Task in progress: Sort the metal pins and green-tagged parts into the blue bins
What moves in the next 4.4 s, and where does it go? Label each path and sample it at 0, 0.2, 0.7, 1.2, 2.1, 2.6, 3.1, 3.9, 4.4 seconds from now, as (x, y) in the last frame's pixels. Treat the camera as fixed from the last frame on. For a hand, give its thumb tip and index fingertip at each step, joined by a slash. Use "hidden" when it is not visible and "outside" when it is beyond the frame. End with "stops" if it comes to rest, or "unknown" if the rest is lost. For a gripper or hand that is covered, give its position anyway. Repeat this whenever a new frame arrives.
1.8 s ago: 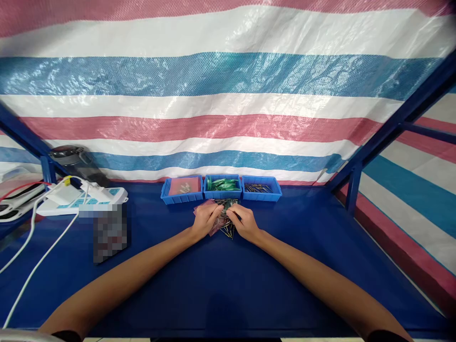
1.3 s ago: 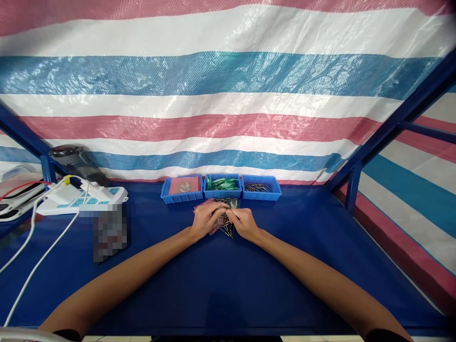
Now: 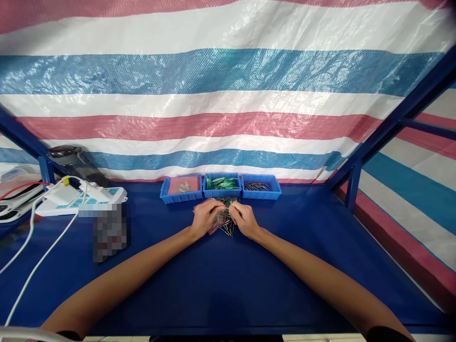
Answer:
thin metal pin: hidden hidden hidden hidden (233, 207) (228, 207) (228, 209) (239, 195) hidden
left hand: (224, 208)/(225, 209) (223, 205)/(220, 214) (223, 209)/(214, 222) (224, 210)/(223, 218) (219, 205)/(226, 202) (223, 208)/(225, 202) (222, 208)/(224, 203) stops
right hand: (231, 208)/(233, 218) (228, 210)/(227, 217) (227, 212)/(224, 215) (232, 206)/(229, 213) (231, 206)/(233, 216) (229, 209)/(223, 204) (230, 208)/(229, 216) (235, 198)/(237, 201) (236, 210)/(236, 211)

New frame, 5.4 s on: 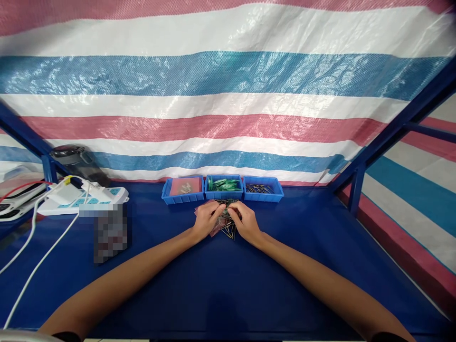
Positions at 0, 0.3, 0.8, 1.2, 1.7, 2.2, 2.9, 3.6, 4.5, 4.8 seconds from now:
left hand: (225, 205)/(218, 218) (224, 207)/(216, 222) (228, 209)/(223, 218) (225, 209)/(229, 212) (225, 207)/(223, 216) (221, 207)/(215, 222) (218, 205)/(228, 198) (225, 209)/(232, 197) (226, 209)/(231, 210) (227, 211)/(231, 212)
right hand: (231, 209)/(228, 211) (231, 210)/(228, 213) (233, 207)/(232, 216) (232, 207)/(234, 218) (232, 207)/(229, 212) (230, 211)/(227, 215) (235, 208)/(230, 207) (234, 211)/(228, 208) (236, 208)/(231, 206) (236, 207)/(231, 204)

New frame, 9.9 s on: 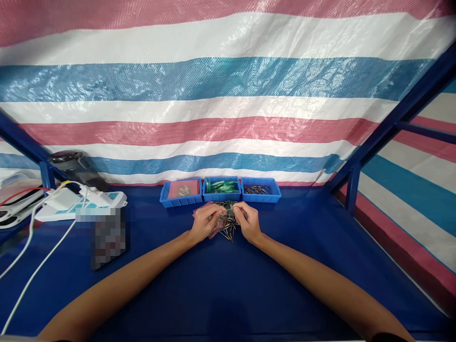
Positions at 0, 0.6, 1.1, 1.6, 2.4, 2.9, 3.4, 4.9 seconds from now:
left hand: (222, 211)/(226, 212) (223, 212)/(226, 212) (224, 212)/(226, 210) (220, 208)/(225, 206) (223, 211)/(223, 203) (225, 212)/(227, 207) (223, 210)/(222, 220) (225, 212)/(226, 212)
right hand: (235, 208)/(232, 212) (236, 208)/(232, 209) (236, 207)/(231, 207) (227, 212)/(228, 221) (227, 214)/(222, 215) (234, 208)/(238, 225) (229, 211)/(226, 215) (233, 209)/(235, 224)

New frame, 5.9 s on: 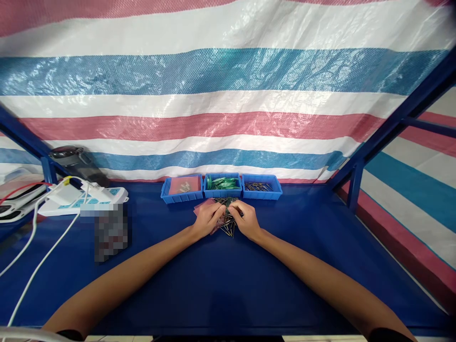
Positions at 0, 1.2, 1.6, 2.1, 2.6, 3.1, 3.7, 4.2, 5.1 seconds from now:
thin metal pin: (228, 207) (226, 206) (232, 204) (230, 203) (227, 207) (228, 206) (226, 206) (247, 184) hidden
left hand: (224, 207)/(223, 217) (222, 207)/(227, 204) (223, 207)/(227, 202) (226, 208)/(227, 205) (221, 207)/(219, 217) (223, 207)/(227, 204) (224, 207)/(223, 201) stops
right hand: (231, 207)/(229, 213) (229, 206)/(236, 219) (233, 205)/(231, 212) (233, 205)/(229, 207) (229, 210)/(227, 213) (230, 206)/(229, 214) (228, 210)/(224, 212) (250, 178)/(243, 183) (241, 205)/(244, 207)

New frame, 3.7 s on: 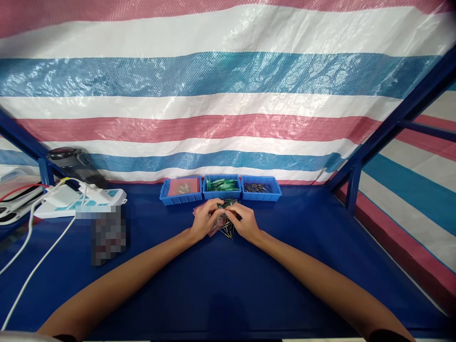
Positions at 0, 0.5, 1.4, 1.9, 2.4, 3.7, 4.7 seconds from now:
thin metal pin: (225, 209) (246, 186) hidden hidden hidden hidden hidden
right hand: (227, 212)/(223, 214) (249, 181)/(243, 186) (241, 208)/(243, 210) (237, 207)/(236, 204) (232, 214)/(234, 208) (227, 208)/(227, 208) (229, 209)/(227, 210)

